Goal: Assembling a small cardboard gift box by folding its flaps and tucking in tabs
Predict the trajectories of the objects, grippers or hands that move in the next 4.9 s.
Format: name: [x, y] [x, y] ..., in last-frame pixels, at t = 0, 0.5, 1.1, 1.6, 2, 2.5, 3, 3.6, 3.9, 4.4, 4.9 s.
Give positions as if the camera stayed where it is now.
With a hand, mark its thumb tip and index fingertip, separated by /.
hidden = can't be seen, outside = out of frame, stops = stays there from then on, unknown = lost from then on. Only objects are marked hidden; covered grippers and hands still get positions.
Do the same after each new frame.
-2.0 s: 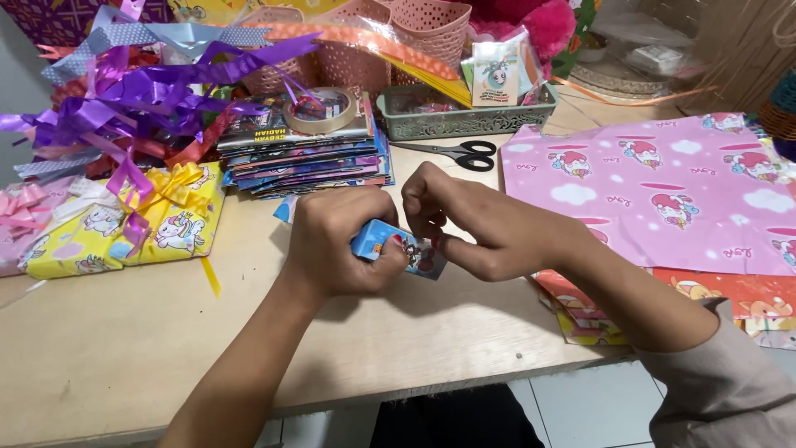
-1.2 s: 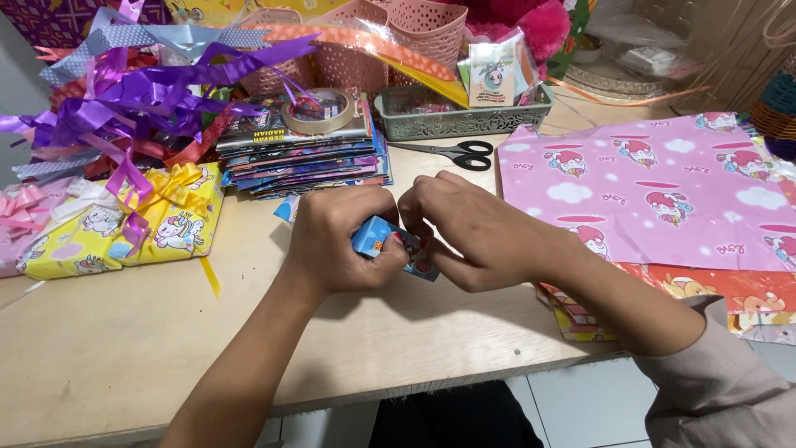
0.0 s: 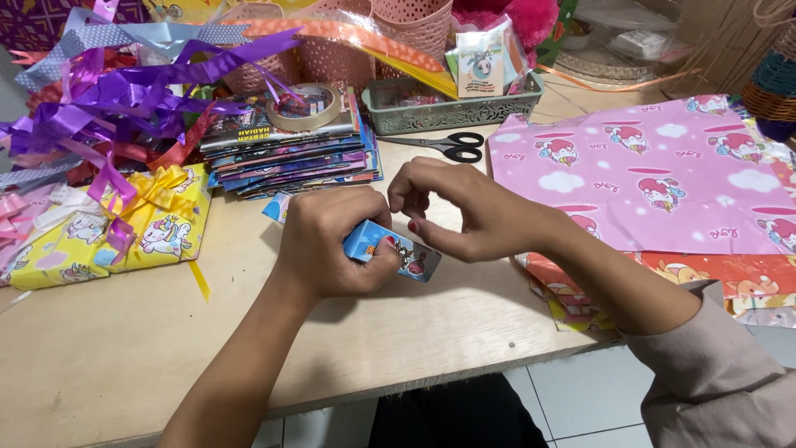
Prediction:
small blue printed cardboard box: [388, 250] [366, 231] [346, 217] [343, 214] [346, 217] [342, 214] [343, 218] [346, 217] [359, 142] [301, 153] [326, 163]
left hand: [397, 242]/[375, 237] [365, 218]/[359, 217] [332, 200]/[330, 204] [325, 199]/[324, 202] [331, 199]/[331, 203] [324, 194]/[327, 201] [326, 199]/[327, 206] [319, 206]/[332, 199] [285, 161]/[272, 109] [289, 154]/[238, 93] [293, 186]/[298, 110]
right hand: [410, 220]/[398, 213] [423, 223]/[395, 195] [398, 258]/[360, 209] [397, 253]/[362, 203] [374, 241]/[355, 185] [371, 245]/[359, 171] [371, 240]/[347, 209] [379, 234]/[358, 229] [390, 211]/[379, 215] [383, 231]/[360, 191] [435, 144]/[435, 124]

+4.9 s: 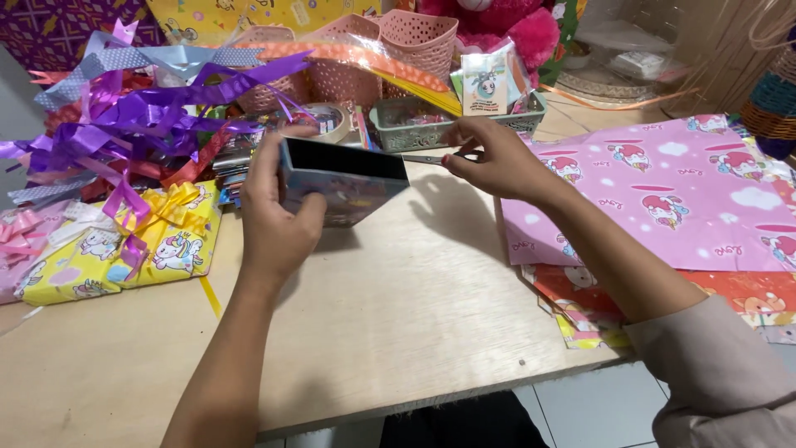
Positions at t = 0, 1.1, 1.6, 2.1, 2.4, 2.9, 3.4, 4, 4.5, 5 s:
small blue printed cardboard box: [341, 182] [365, 198] [368, 197] [359, 186] [371, 190] [372, 200] [380, 199] [379, 197] [374, 199] [372, 198]
white cartoon card packet: [484, 85] [483, 82] [470, 87] [492, 9] [407, 108] [392, 162] [399, 164] [389, 171] stops
left hand: [308, 204]/[315, 131] [335, 212]/[327, 146] [337, 217]/[337, 152] [322, 200]/[328, 160] [332, 206]/[341, 153] [338, 208]/[345, 155] [338, 209]/[346, 157] [339, 214]/[350, 162] [337, 217]/[348, 167] [333, 215]/[343, 165]
right hand: [444, 161]/[444, 142] [483, 100]/[499, 81] [473, 111]/[475, 91] [514, 13]/outside [477, 110]/[485, 105] [436, 155]/[436, 155] [445, 142]/[437, 154] [427, 170]/[415, 144] [421, 175]/[416, 180] [431, 208]/[409, 164]

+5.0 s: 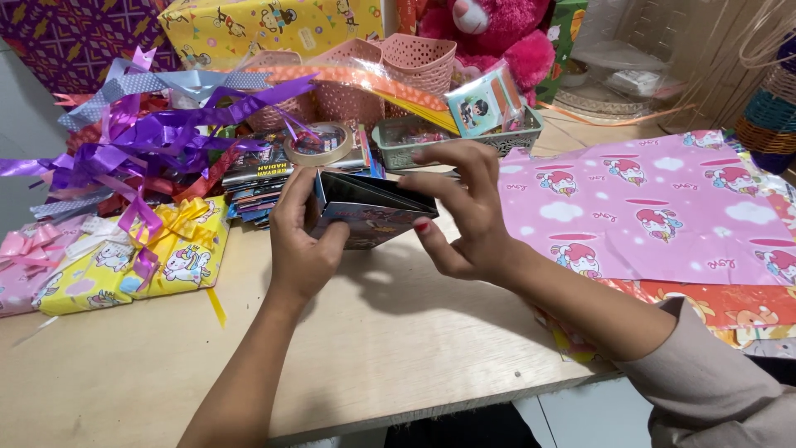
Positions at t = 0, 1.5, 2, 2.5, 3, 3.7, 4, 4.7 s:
small blue printed cardboard box: [371, 213] [369, 204] [386, 226] [390, 226] [400, 235] [395, 238] [401, 240] [403, 241]
left hand: [333, 228]/[343, 182] [340, 221]/[319, 149] [351, 202]/[329, 145] [355, 219]/[341, 164] [347, 232]/[356, 175] [369, 222]/[403, 199] [384, 243]/[408, 212] [378, 225]/[341, 188]
right hand: [422, 222]/[402, 181] [394, 222]/[386, 189] [396, 211]/[414, 127] [443, 175]/[412, 173] [457, 180]/[411, 173] [454, 180]/[397, 169] [448, 176]/[409, 176] [442, 206]/[401, 187]

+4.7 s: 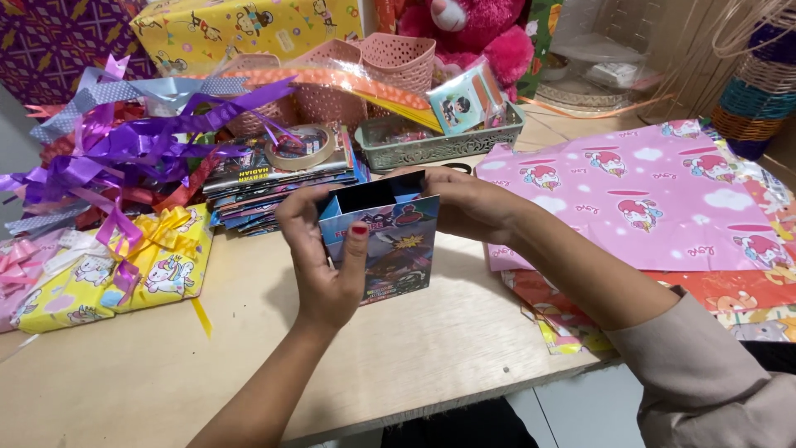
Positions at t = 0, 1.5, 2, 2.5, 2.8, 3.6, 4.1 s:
small blue printed cardboard box: [384, 243] [365, 233] [364, 233] [366, 240] [366, 239] [364, 238] [312, 254]
left hand: [357, 228]/[319, 193] [329, 204]/[332, 216] [328, 210]/[332, 211] [330, 218]/[317, 212] [380, 232]/[339, 222] [347, 225]/[341, 219] [307, 241]/[306, 232]
right hand: [423, 206]/[381, 188] [390, 191]/[391, 205] [392, 191]/[381, 202] [394, 196]/[383, 173] [394, 196]/[374, 198] [389, 225]/[386, 213] [428, 146]/[422, 142]

